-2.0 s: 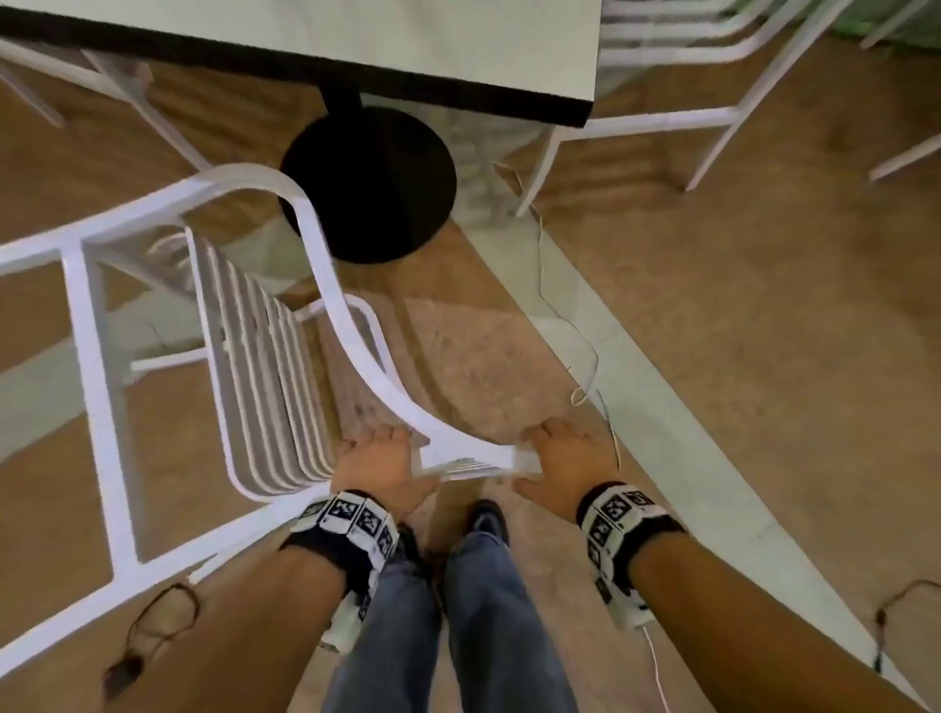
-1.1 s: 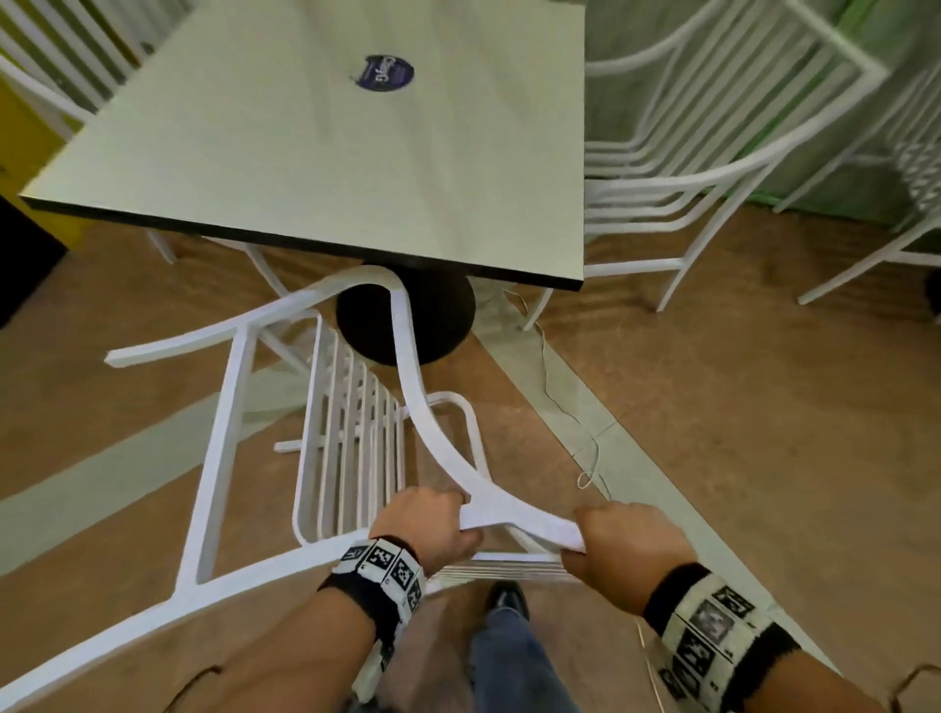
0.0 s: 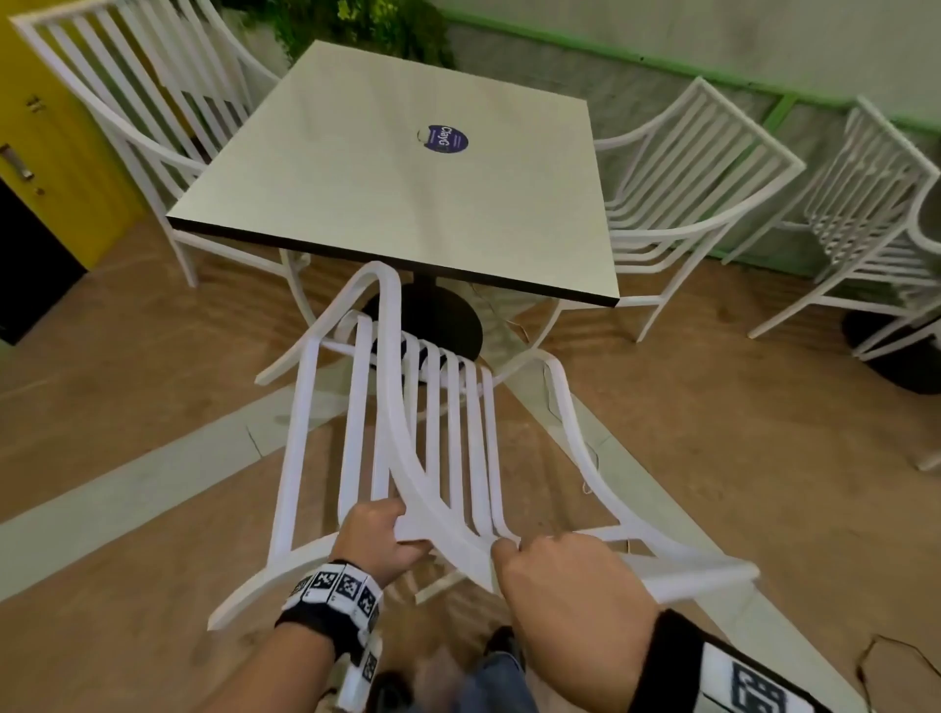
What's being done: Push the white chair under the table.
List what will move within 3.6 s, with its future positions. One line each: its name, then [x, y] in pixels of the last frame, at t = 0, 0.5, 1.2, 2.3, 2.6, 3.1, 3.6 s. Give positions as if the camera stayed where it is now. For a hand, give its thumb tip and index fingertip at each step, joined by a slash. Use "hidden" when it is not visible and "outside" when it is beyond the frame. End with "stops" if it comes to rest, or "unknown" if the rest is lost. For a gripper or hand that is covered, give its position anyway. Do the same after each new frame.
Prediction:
white slatted armchair: [434, 470] [425, 482] [403, 488] [391, 484] [385, 481] [385, 485] [384, 459]
left hand: [439, 540]/[418, 530] [396, 545]/[376, 490] [407, 620]/[423, 602] [144, 600]/[190, 597] [120, 587]/[144, 598] [238, 617]/[215, 590] [205, 520]/[183, 518]
right hand: [527, 574]/[511, 571] [539, 623]/[513, 586] [563, 605]/[554, 594] [375, 593]/[382, 579] [346, 586]/[359, 572] [387, 607]/[434, 595] [374, 543]/[388, 532]

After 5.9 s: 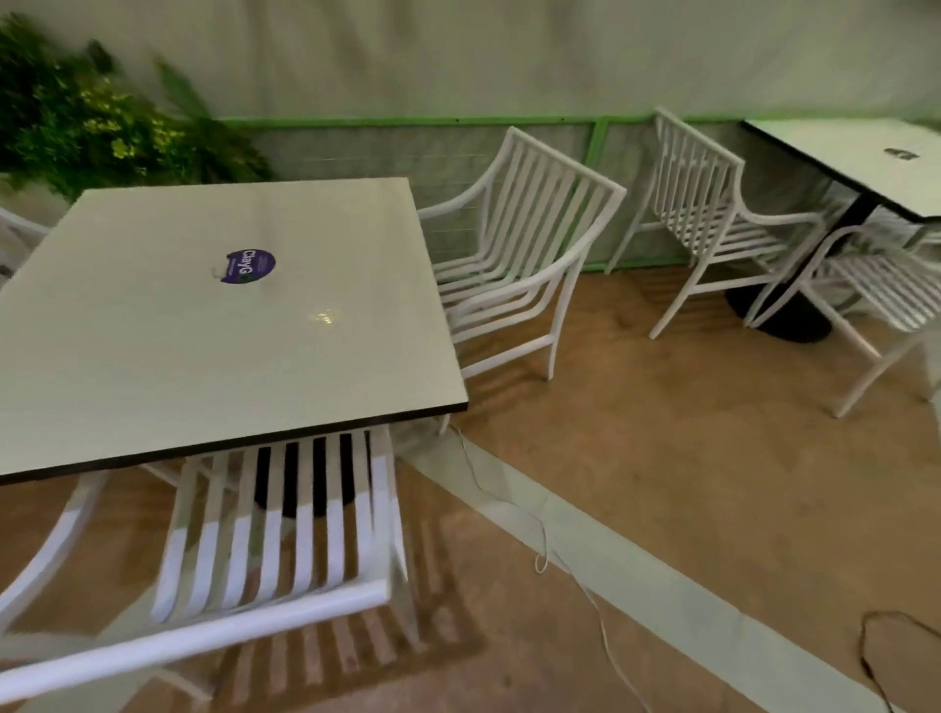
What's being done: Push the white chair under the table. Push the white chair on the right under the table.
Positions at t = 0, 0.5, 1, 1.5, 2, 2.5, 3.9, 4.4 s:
white slatted armchair: [500, 272] [500, 272] [500, 272] [500, 272] [513, 241] [507, 256] [523, 251] [524, 258]

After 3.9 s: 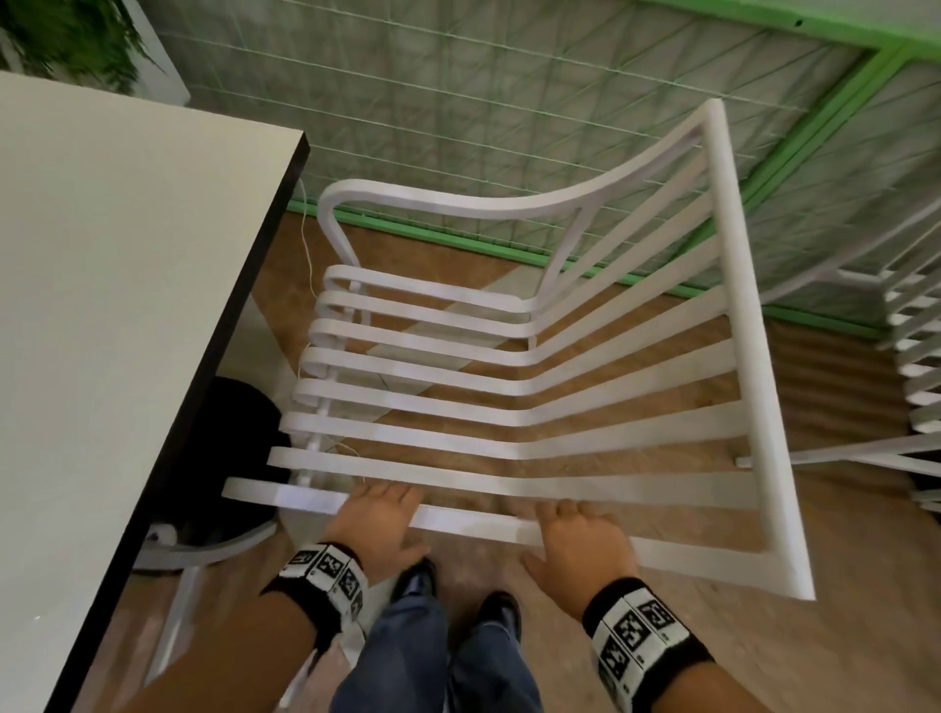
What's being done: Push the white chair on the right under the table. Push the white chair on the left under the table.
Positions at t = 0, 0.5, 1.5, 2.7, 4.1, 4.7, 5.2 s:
white slatted armchair: [515, 390] [512, 401] [523, 401] [455, 407] [469, 336] [469, 336] hidden
left hand: [431, 539]/[424, 485] [452, 548]/[426, 510] [526, 564]/[495, 521] [445, 582]/[417, 537] unknown
right hand: [522, 543]/[538, 503] [516, 561]/[534, 535] [733, 492]/[746, 464] [623, 521]/[641, 506] unknown

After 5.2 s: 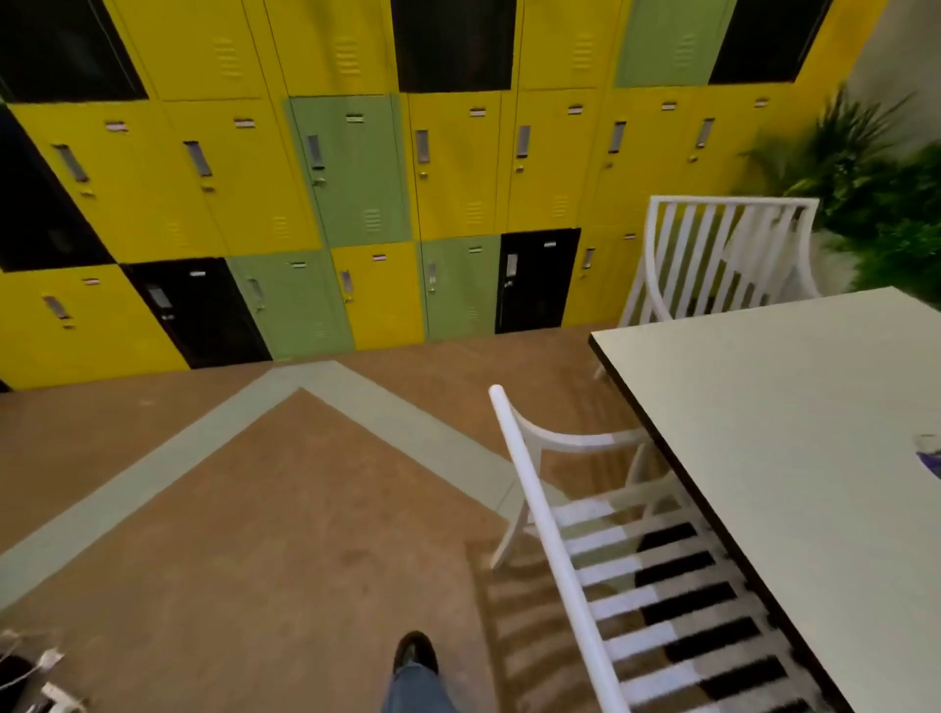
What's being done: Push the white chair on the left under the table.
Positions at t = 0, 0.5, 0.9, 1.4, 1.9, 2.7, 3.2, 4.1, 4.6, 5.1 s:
white slatted armchair: [720, 272] [720, 272] [720, 272] [720, 272] [720, 272] [699, 293] [702, 300] [697, 308] [707, 297] [696, 285]

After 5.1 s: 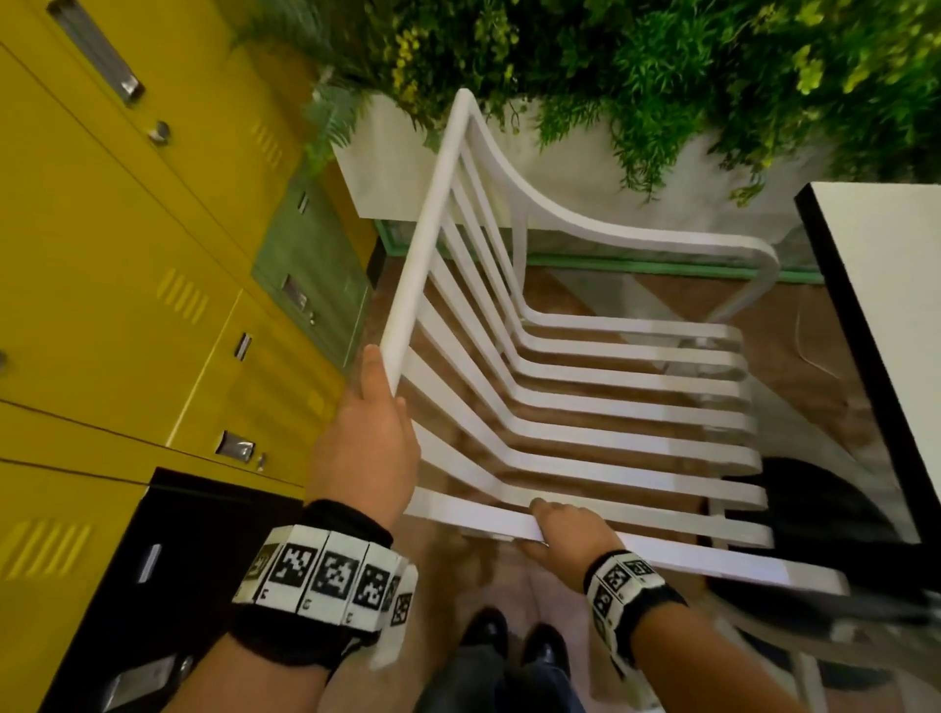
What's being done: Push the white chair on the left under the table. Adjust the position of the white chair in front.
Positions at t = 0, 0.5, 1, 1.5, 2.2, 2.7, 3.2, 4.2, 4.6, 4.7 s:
white slatted armchair: [529, 397] [574, 415] [576, 436] [570, 436] [573, 466] stops
left hand: [405, 399]/[374, 345] [479, 413]/[449, 359] [459, 475]/[427, 421] [459, 468]/[426, 414] unknown
right hand: [516, 539]/[530, 519] [573, 551]/[589, 530] [580, 592]/[584, 563] [566, 589]/[581, 561] unknown

